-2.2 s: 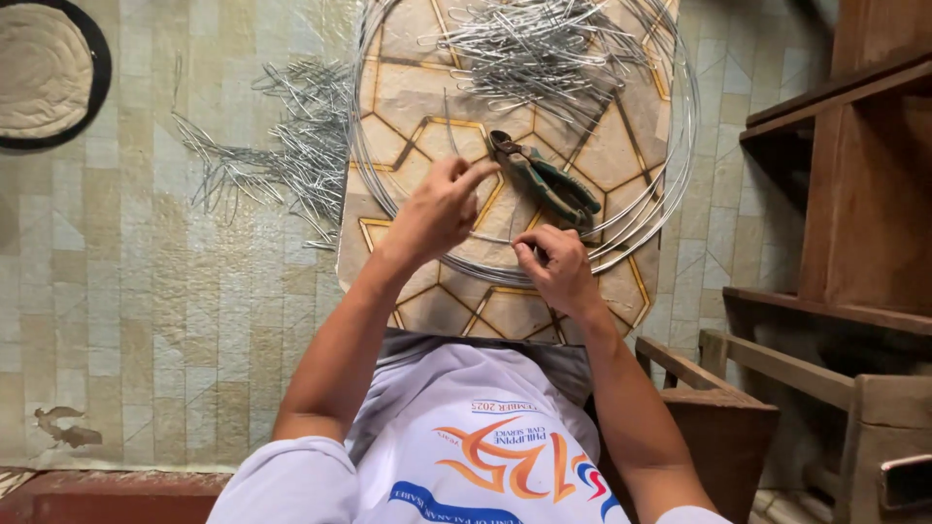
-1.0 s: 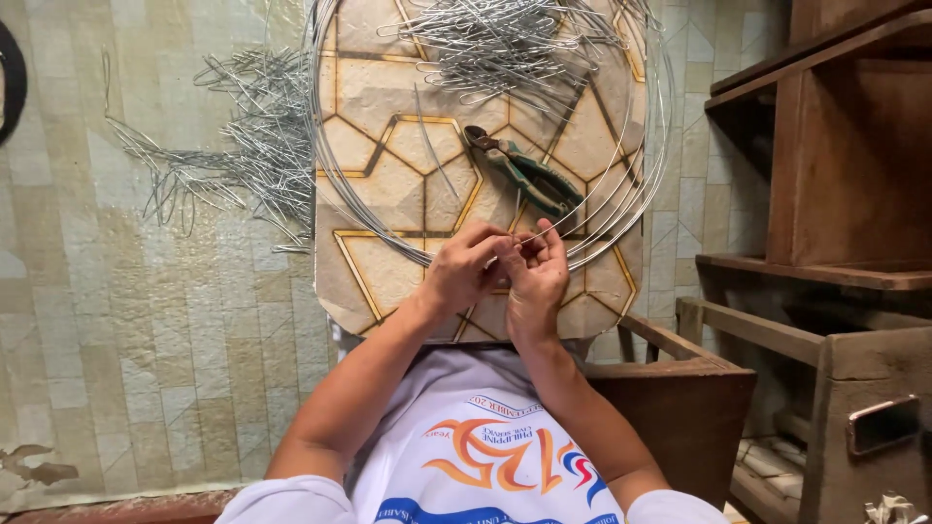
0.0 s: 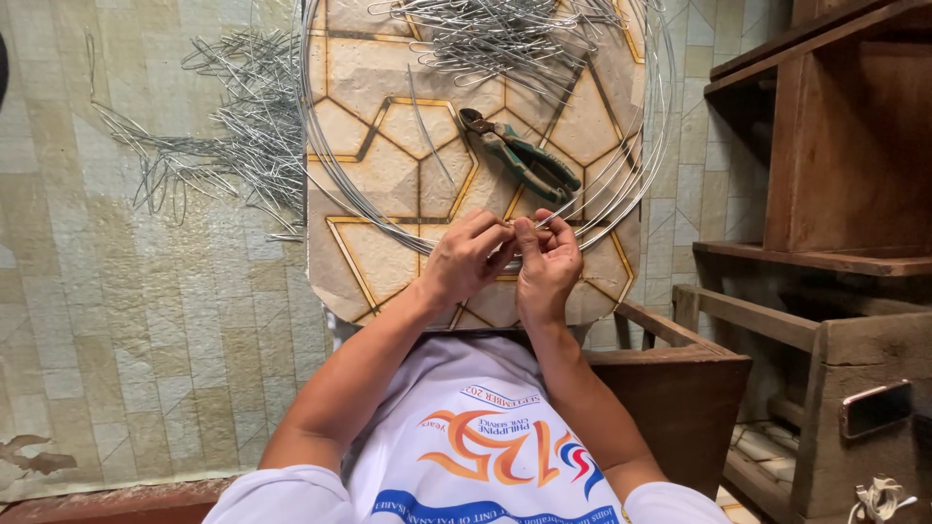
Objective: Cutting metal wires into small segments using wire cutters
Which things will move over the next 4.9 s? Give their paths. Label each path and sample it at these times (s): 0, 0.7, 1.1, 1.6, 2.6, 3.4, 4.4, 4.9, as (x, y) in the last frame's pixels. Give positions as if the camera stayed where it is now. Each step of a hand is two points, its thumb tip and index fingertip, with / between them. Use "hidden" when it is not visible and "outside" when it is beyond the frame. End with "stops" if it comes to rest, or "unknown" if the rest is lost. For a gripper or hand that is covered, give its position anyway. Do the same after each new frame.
large coil of metal wire: (485, 96) (490, 87) (495, 96) (493, 103) (532, 132) (530, 144) (526, 121) (521, 121)
left hand: (511, 240)/(512, 243) (513, 238)/(515, 235) (511, 235)/(516, 235) (514, 243)/(516, 242) (510, 257)/(508, 260) (487, 224)/(488, 228) (488, 227)/(492, 226) (483, 226)/(494, 222)
right hand: (520, 221)/(541, 213) (522, 216)/(523, 229) (535, 254)/(549, 216) (667, 98)/(682, 109) (664, 186)/(668, 182) (624, 244)/(618, 263) (499, 232)/(497, 224) (495, 225)/(497, 232)

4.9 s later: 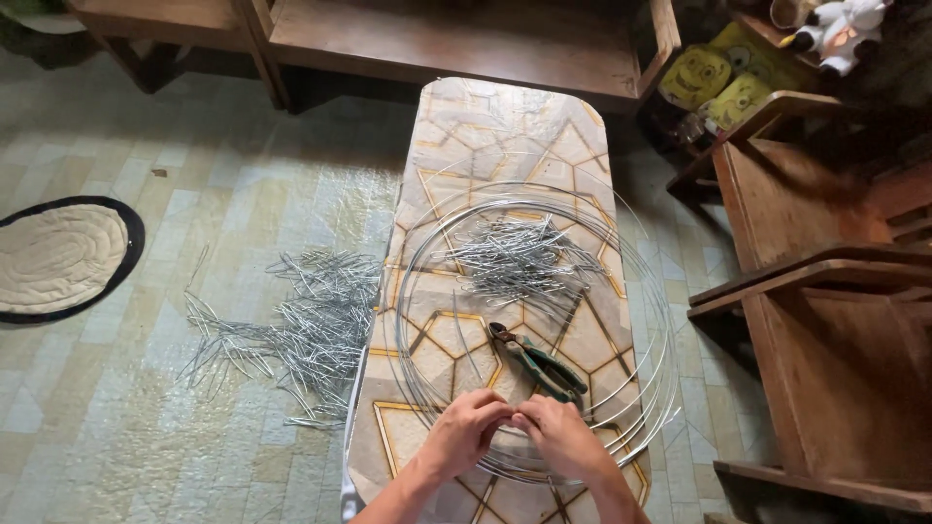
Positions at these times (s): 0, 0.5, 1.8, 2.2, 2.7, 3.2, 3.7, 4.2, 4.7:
right hand: (512, 417)/(513, 425) (513, 422)/(508, 426) (511, 420)/(503, 423) (516, 416)/(512, 421) (509, 419)/(511, 396) (507, 429)/(515, 421) (510, 411)/(512, 407) stops

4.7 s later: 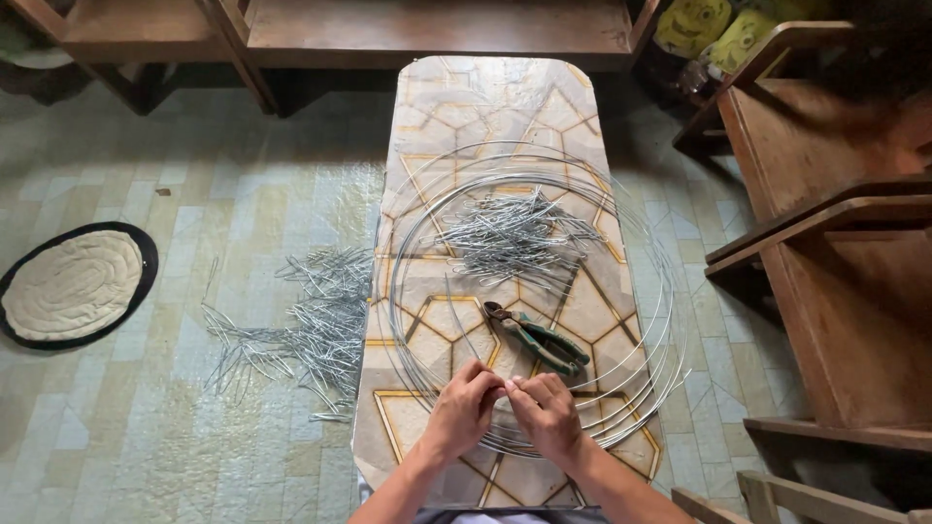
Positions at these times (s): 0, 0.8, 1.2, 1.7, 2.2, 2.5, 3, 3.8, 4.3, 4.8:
left hand: (501, 389)/(502, 386) (499, 378)/(496, 379) (492, 371)/(492, 372) (491, 371)/(494, 375) (492, 375)/(495, 377) (490, 373)/(493, 376) (468, 364)/(475, 366) (462, 362)/(468, 363) stops
right hand: (508, 391)/(508, 385) (506, 385)/(512, 373) (530, 392)/(535, 386) (529, 384)/(527, 382) (512, 391)/(510, 378) (535, 382)/(531, 374) (603, 372)/(608, 353) (527, 376)/(542, 369) (525, 372)/(548, 370) (535, 395)/(559, 348)

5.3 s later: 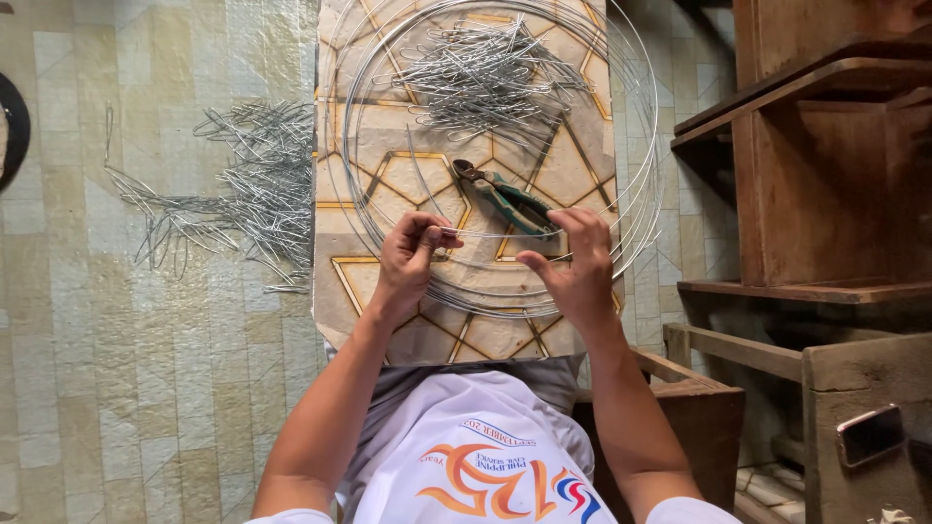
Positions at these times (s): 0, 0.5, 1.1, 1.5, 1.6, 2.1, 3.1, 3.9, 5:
green-handled wire cutters: (505, 196) (505, 196) (505, 196) (505, 196) (505, 196) (505, 196) (505, 196) (505, 196) (564, 294)
left hand: (433, 226)/(440, 228) (455, 237)/(460, 236) (484, 254)/(489, 236) (489, 259)/(489, 259) (486, 259)/(484, 260) (474, 271)/(482, 264) (498, 267)/(474, 269) (496, 264)/(491, 261) (493, 256)/(484, 255)
right hand: (518, 257)/(551, 214) (487, 253)/(485, 237) (513, 253)/(514, 250) (507, 259)/(506, 258) (507, 259)/(505, 258) (509, 263)/(505, 263) (505, 265)/(509, 269) (507, 256)/(510, 247) (569, 299)/(560, 309)

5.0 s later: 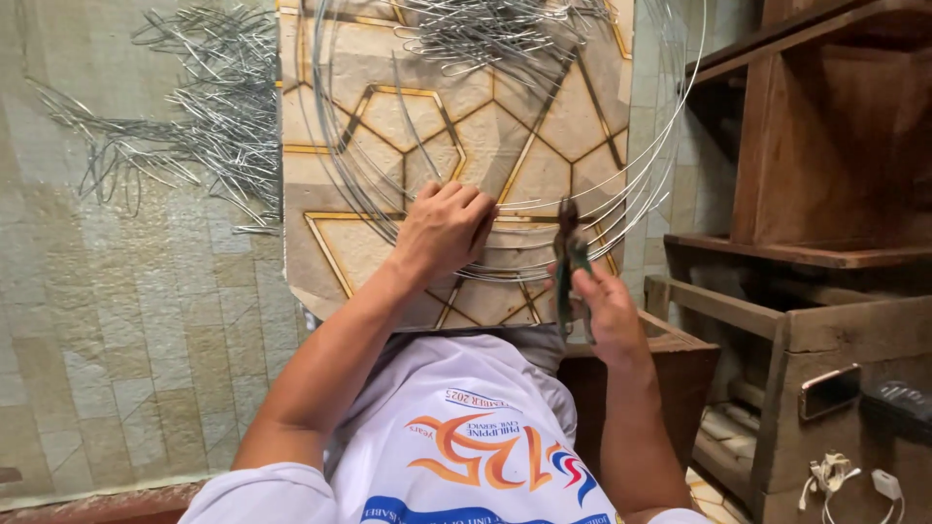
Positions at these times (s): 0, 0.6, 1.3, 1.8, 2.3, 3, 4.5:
left hand: (492, 216)/(482, 215) (496, 210)/(489, 211) (497, 217)/(491, 215) (493, 218)/(491, 214) (491, 215)/(494, 212) (494, 218)/(498, 213) (558, 216)/(553, 220)
right hand: (575, 268)/(563, 279) (554, 265)/(550, 289) (554, 266)/(552, 291) (552, 281)/(556, 258) (545, 286)/(553, 280) (533, 296)/(554, 283) (537, 293)/(559, 308)

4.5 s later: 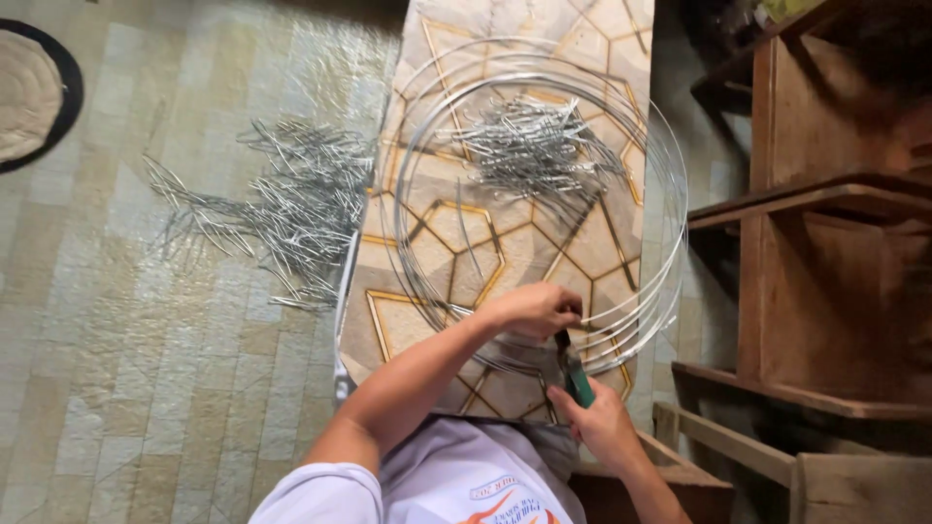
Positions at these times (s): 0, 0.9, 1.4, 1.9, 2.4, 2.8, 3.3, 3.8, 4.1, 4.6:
large coil of metal wire: (536, 215) (540, 225) (538, 213) (532, 223) (528, 233) (537, 221) (545, 225) (548, 223) (548, 227) (540, 229)
short piece of metal wire: (465, 230) (465, 230) (465, 230) (465, 230) (465, 230) (465, 230) (465, 230) (493, 230) (499, 242) (512, 266)
left hand: (576, 321)/(571, 325) (577, 322)/(570, 328) (578, 317)/(577, 321) (581, 310)/(578, 319) (578, 310)/(573, 317) (577, 310)/(570, 317) (582, 297)/(570, 298) (491, 229)/(501, 232) (508, 251)/(510, 254) (498, 249)/(491, 226)
right hand: (552, 389)/(571, 407) (552, 389)/(572, 409) (551, 387)/(572, 400) (551, 384)/(574, 395) (565, 385)/(585, 383) (567, 393)/(591, 366) (590, 308)/(586, 295) (586, 306)/(586, 293) (585, 306)/(586, 289) (551, 297)/(567, 298)

